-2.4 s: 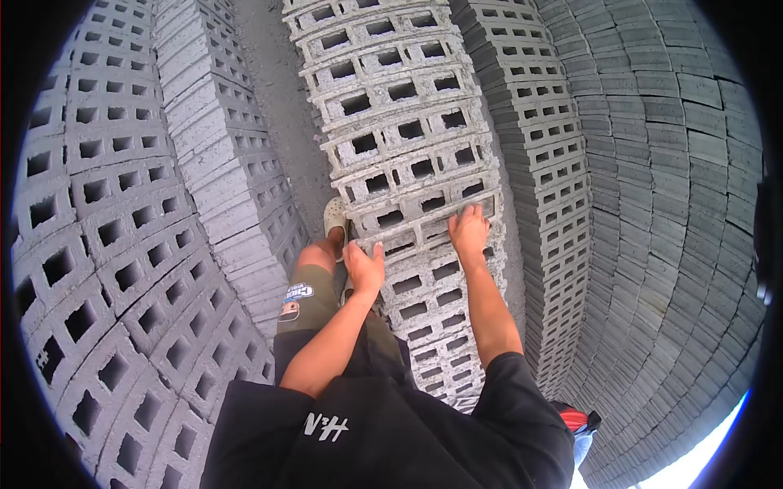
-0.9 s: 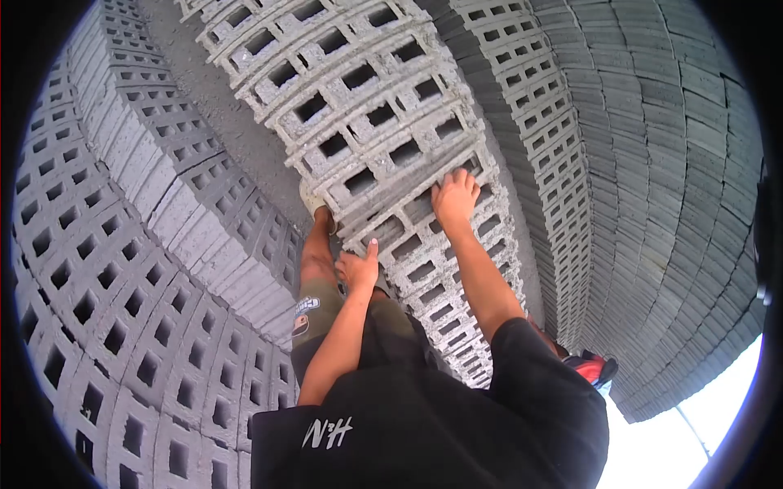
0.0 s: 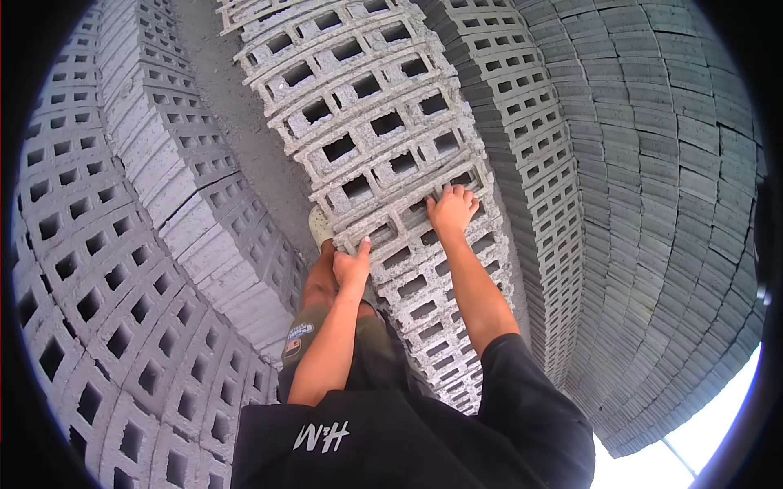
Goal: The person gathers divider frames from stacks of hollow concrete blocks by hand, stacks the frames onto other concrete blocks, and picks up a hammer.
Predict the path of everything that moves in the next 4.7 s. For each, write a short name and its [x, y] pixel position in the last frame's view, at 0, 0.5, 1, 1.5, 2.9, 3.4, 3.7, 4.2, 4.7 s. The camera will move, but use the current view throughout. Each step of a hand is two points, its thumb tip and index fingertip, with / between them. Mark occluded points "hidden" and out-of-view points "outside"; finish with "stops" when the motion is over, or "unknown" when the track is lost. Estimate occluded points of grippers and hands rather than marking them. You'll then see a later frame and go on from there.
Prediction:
bundle of gray divider frames: [407, 214] [397, 224] [393, 228] [384, 175] [361, 137] [316, 159] [310, 158] [326, 136] [334, 101]
left hand: [366, 240]/[346, 245] [345, 255]/[330, 252] [347, 255]/[334, 247] [330, 212]/[313, 212] [319, 179]/[309, 179] [259, 190]/[255, 180] [256, 190]/[260, 179] [263, 177]/[262, 164] [281, 118]/[280, 124]
right hand: [431, 198]/[449, 190] [420, 206]/[435, 198] [422, 209]/[435, 202] [406, 163]/[426, 154] [391, 122]/[405, 117] [339, 141]/[362, 134] [340, 146]/[364, 136] [369, 123]/[393, 113] [356, 90]/[390, 80]

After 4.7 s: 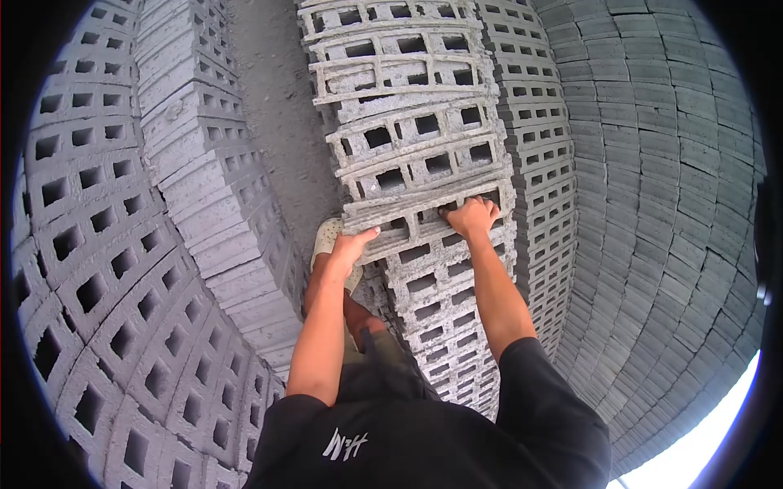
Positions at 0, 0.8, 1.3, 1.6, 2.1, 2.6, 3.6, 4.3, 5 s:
bundle of gray divider frames: [422, 220] [428, 191] [418, 171] [415, 180] [418, 181] [422, 192] [402, 135] [408, 180] [441, 340]
left hand: [378, 232]/[365, 224] [377, 209]/[365, 197] [359, 182]/[356, 173] [361, 200]/[355, 187] [367, 209]/[358, 196] [373, 232]/[363, 214] [341, 148]/[339, 147] [389, 231]/[363, 188] [459, 400]/[440, 375]
right hand: [442, 212]/[468, 204] [460, 175]/[471, 176] [439, 165]/[463, 164] [443, 175]/[460, 171] [446, 178]/[460, 170] [447, 182]/[457, 161] [432, 132]/[458, 124] [453, 176]/[444, 163] [433, 327]/[425, 305]

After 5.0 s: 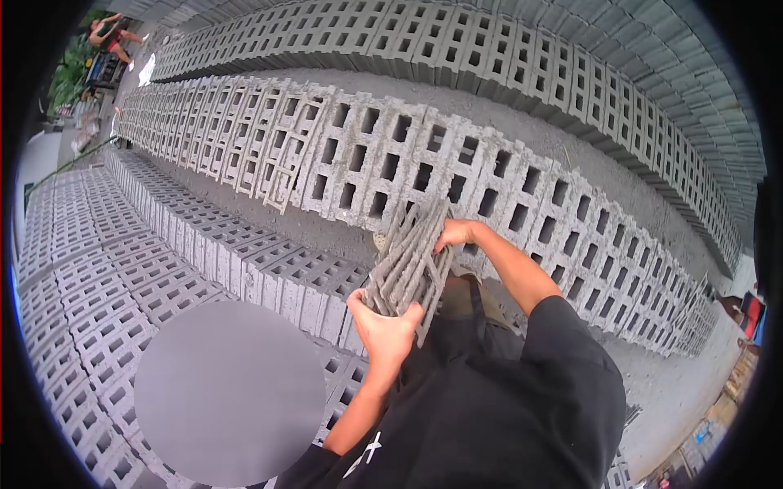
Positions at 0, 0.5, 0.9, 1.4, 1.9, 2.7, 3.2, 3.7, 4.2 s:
bundle of gray divider frames: [410, 263] [415, 233] [439, 240] [472, 257] [440, 258] [390, 262] [482, 320] [605, 386] [579, 425]
bundle of gray divider frames: hidden hidden hidden hidden hidden hidden [419, 269] [523, 293] [614, 320]
left hand: [412, 302]/[369, 290] [416, 257]/[370, 230] [463, 262]/[423, 215] [472, 219]/[478, 234] [432, 260]/[419, 260] [377, 276]/[382, 283] [406, 261]/[406, 266] [532, 259]/[522, 274] [619, 310]/[610, 309]
right hand: [433, 256]/[422, 245] [446, 232]/[453, 232] [458, 214]/[448, 250] [487, 226]/[471, 232] [444, 260]/[439, 260] [390, 273]/[387, 272] [489, 330]/[484, 330] [599, 394]/[596, 394] [578, 428]/[573, 429]

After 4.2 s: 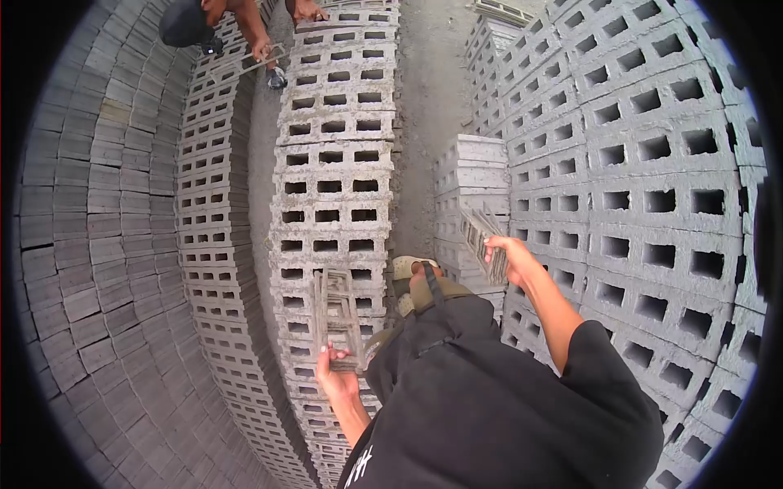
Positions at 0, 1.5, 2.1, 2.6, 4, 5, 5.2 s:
bundle of gray divider frames: [483, 244] [487, 240] [486, 252] [505, 231] [513, 105] outside outside
bundle of gray divider frames: [338, 318] [334, 312] [339, 322] [349, 255] [408, 4] outside outside
left hand: [322, 348]/[328, 345] [309, 316]/[309, 323] [312, 322]/[314, 328] [328, 233]/[335, 236] outside outside outside
right hand: [488, 243]/[490, 251] [500, 229]/[500, 232] [504, 246]/[504, 250] [535, 208]/[532, 211] [534, 85]/[535, 90] outside outside

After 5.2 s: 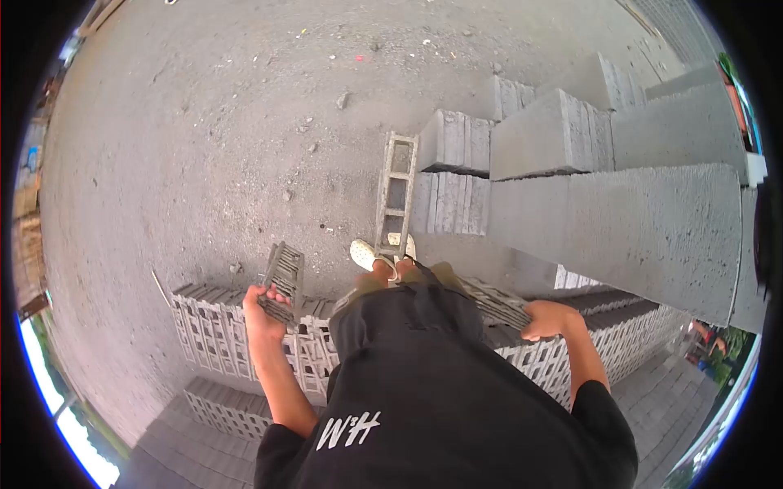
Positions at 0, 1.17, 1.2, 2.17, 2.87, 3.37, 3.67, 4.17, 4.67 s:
bundle of gray divider frames: [495, 303] [440, 213] stops
bundle of gray divider frames: [283, 282] [268, 235] [269, 236] [311, 187] [288, 227] [365, 206] [381, 200] [390, 196] [396, 195]
left hand: [262, 287]/[269, 289] [250, 241]/[255, 245] [251, 243]/[256, 246] [280, 171]/[288, 183] [313, 250]/[315, 256] [368, 125]/[356, 148] [397, 146]/[400, 139] [413, 143]/[419, 138] [397, 167]/[410, 152]
right hand: [528, 335]/[534, 333] [424, 269]/[437, 257] [424, 268]/[436, 257] [374, 215]/[380, 211] [289, 208]/[292, 200] [381, 221]/[375, 232] [387, 220]/[378, 228] [392, 214]/[383, 225] [393, 210]/[389, 227]

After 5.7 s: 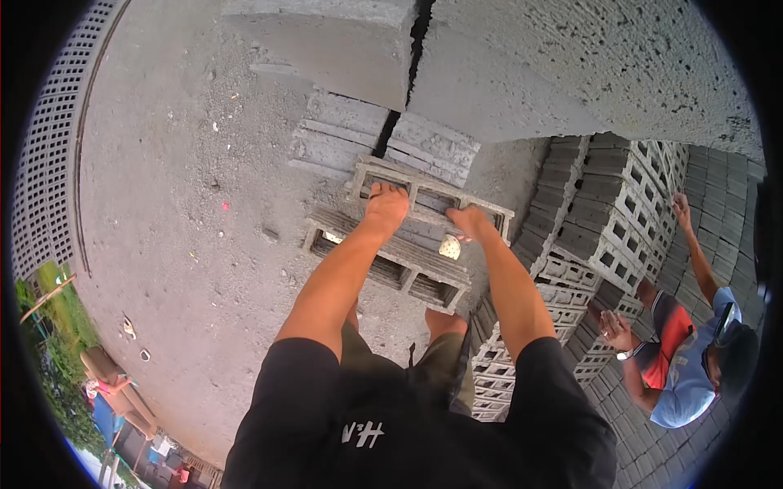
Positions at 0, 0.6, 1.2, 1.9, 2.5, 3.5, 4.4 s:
bundle of gray divider frames: [429, 200] [422, 288] [387, 287] [385, 281] [390, 278] [400, 284] hidden
left hand: [392, 213]/[391, 197] [412, 320]/[389, 272] [361, 298]/[350, 280] [365, 282]/[353, 277] [333, 281]/[321, 271] [374, 317]/[359, 299] [516, 208]/[513, 207]
right hand: [449, 207]/[461, 224] [445, 311]/[466, 293] [411, 309]/[426, 299] [405, 295]/[416, 306] [408, 287]/[420, 292] [556, 341]/[551, 339] [619, 228]/[609, 232]

